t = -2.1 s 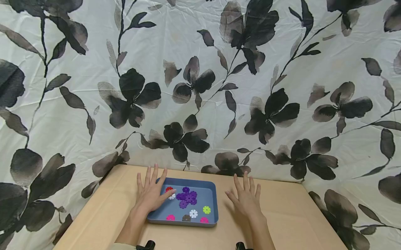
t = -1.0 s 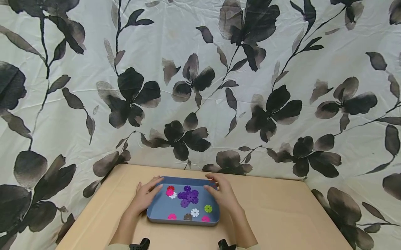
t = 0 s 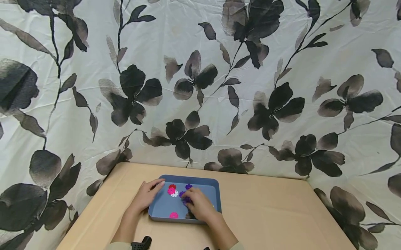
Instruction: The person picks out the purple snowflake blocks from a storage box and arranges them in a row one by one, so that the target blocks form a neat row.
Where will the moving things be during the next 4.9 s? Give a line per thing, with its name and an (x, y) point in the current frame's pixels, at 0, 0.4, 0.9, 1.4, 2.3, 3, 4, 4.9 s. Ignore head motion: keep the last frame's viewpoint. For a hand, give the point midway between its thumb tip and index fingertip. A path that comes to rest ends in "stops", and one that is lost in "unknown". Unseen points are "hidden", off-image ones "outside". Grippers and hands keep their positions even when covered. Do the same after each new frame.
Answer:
purple snowflake block: (185, 201) (187, 202) (211, 184) (225, 183) (226, 195) stops
right hand: (181, 203) (184, 203) (207, 187) (224, 184) (226, 197) (226, 187) (192, 194) (189, 202)

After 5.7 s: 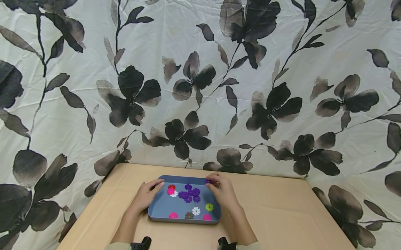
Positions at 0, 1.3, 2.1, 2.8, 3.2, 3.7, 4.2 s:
purple snowflake block: (208, 181) (234, 192) (233, 195) stops
right hand: (204, 184) (233, 193) (232, 196) (226, 179) (210, 180) (192, 192) (191, 198)

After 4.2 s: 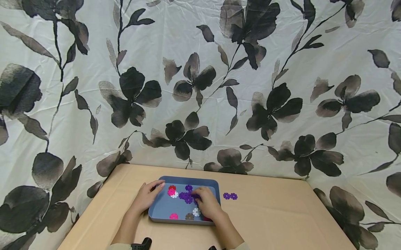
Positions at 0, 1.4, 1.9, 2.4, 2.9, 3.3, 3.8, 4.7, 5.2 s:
purple snowflake block: (195, 195) (222, 179) (236, 182) (241, 187) (241, 194) stops
right hand: (192, 198) (220, 180) (235, 183) (241, 189) (240, 195) (240, 195) (236, 180) (202, 189) (195, 201)

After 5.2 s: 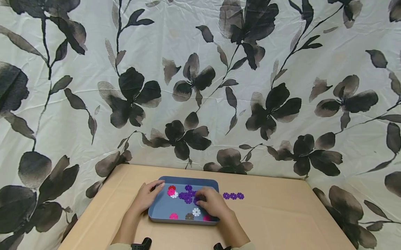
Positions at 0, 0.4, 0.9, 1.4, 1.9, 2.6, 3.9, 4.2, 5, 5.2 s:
purple snowflake block: (197, 201) (197, 201) (201, 194) (214, 184) (233, 179) (252, 187) hidden (248, 195) stops
right hand: (194, 200) (194, 203) (198, 197) (213, 185) (233, 179) (252, 187) (232, 178) (213, 180) (194, 197) (196, 197)

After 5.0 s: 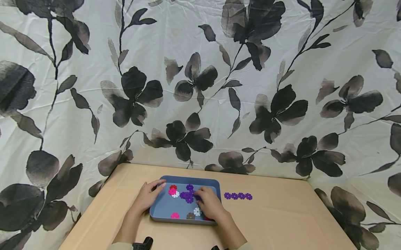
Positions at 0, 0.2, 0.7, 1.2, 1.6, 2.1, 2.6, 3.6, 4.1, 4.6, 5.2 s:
purple snowflake block: (197, 195) (197, 195) (199, 198) (212, 189) (231, 184) (252, 185) (257, 195) (256, 202) stops
right hand: (194, 199) (195, 200) (196, 202) (209, 191) (230, 185) (252, 186) (257, 196) (257, 203) (232, 184) (203, 190) (187, 201)

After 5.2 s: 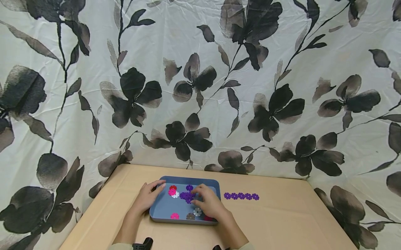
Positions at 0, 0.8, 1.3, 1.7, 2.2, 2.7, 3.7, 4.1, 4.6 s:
purple snowflake block: (189, 200) (189, 200) (189, 201) (189, 201) (190, 201) (189, 202) (206, 188) (207, 187) (226, 178)
purple snowflake block: hidden hidden hidden hidden (189, 198) (187, 200) (203, 189) stops
right hand: (189, 199) (186, 204) (186, 203) (187, 204) (188, 204) (188, 204) (204, 190) (206, 188) (225, 178)

